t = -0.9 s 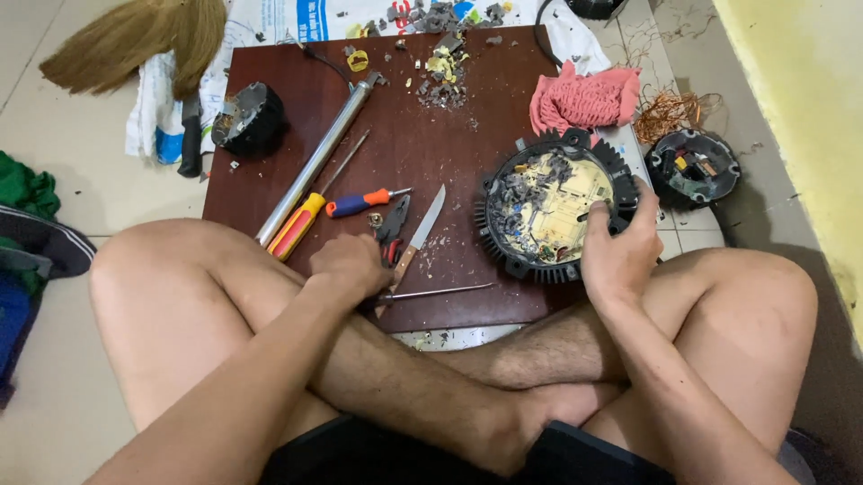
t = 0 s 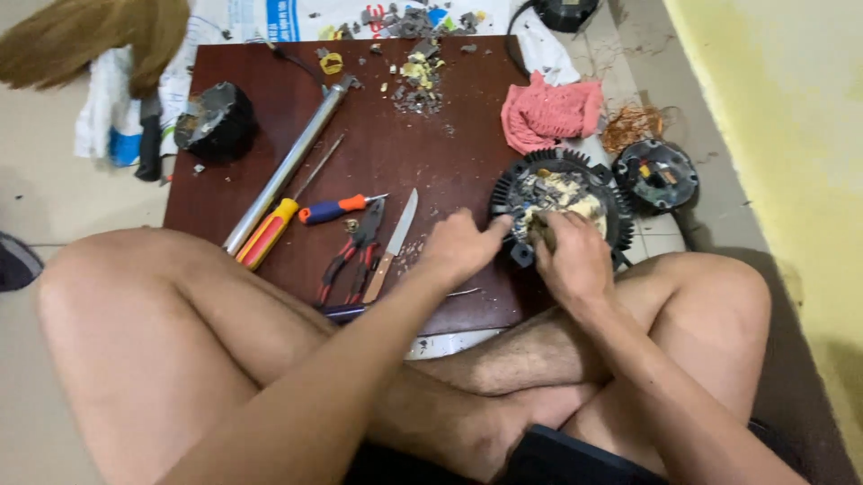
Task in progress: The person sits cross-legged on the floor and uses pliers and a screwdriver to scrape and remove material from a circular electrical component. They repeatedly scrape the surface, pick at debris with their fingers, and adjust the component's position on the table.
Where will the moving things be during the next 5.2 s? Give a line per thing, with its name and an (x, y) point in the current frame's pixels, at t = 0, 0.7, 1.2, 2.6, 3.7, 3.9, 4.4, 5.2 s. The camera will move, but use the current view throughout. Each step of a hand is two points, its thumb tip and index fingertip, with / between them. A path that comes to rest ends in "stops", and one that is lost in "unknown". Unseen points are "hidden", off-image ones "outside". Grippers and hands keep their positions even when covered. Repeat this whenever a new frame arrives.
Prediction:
round black finned electrical housing: (560, 213) (563, 219) (566, 222) (564, 219) (561, 222) (560, 222) (556, 223) (508, 231)
red and black pliers: (357, 252) (357, 252) (357, 252) (357, 252) (357, 252) (357, 252) (361, 248) (421, 198)
left hand: (500, 223)/(467, 228) (520, 236)/(486, 233) (522, 243)/(485, 238) (517, 243)/(489, 247) (515, 250)/(485, 245) (421, 263)/(413, 246) (353, 269)/(335, 262) (391, 220)/(385, 208)
right hand: (534, 236)/(538, 222) (544, 197)/(545, 196) (573, 191)/(571, 190) (531, 204)/(538, 193) (534, 194)/(541, 194) (565, 201)/(576, 193) (583, 228)/(619, 220) (548, 230)/(557, 236)

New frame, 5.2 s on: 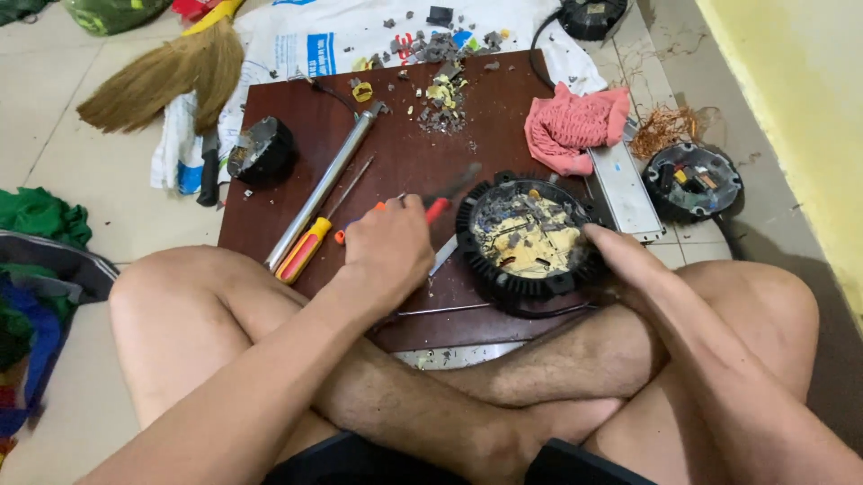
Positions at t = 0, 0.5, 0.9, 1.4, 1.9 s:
round black finned electrical housing: (529, 241) (507, 253) (508, 255) (517, 254) (509, 252)
red and black pliers: (431, 212) (449, 242) (457, 244) (474, 266) (482, 271)
left hand: (407, 234)/(403, 222) (428, 262)/(419, 245) (426, 254)/(420, 227) (479, 258)/(484, 276) (485, 244)/(497, 232)
right hand: (566, 238)/(581, 244) (544, 267)/(582, 249) (540, 281)/(579, 236) stops

